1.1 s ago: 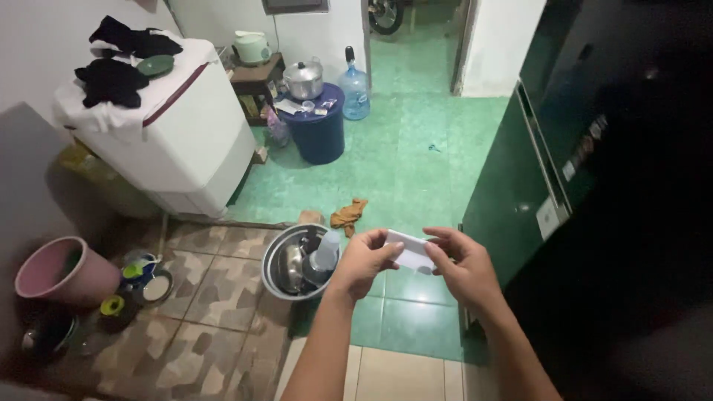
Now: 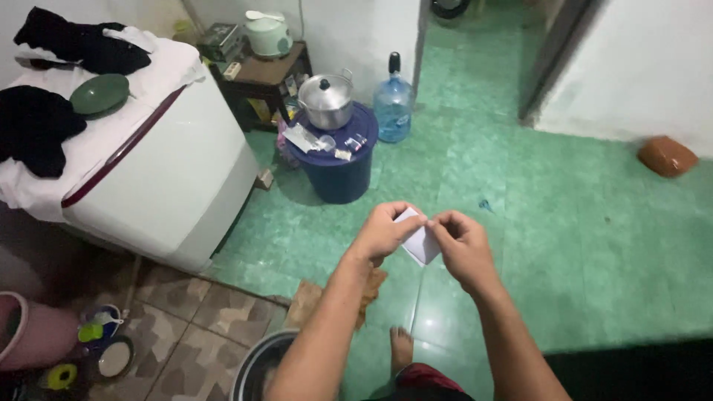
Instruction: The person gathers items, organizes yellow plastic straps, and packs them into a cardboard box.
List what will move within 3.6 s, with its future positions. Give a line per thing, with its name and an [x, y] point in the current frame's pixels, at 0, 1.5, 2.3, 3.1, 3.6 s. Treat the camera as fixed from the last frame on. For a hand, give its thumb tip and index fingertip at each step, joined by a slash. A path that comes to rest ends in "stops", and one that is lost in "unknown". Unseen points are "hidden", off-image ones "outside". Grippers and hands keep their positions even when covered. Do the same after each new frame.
folded white paper: [419, 237] [389, 47] [356, 132] stops
left hand: [425, 225]/[425, 226] [378, 53]/[378, 56] [354, 138]/[355, 144] [357, 152]/[354, 160] [329, 185]/[327, 199]
right hand: [431, 223]/[430, 227] [395, 31]/[395, 36] [374, 40]/[371, 41] [375, 56]/[373, 61] [368, 108]/[366, 110]

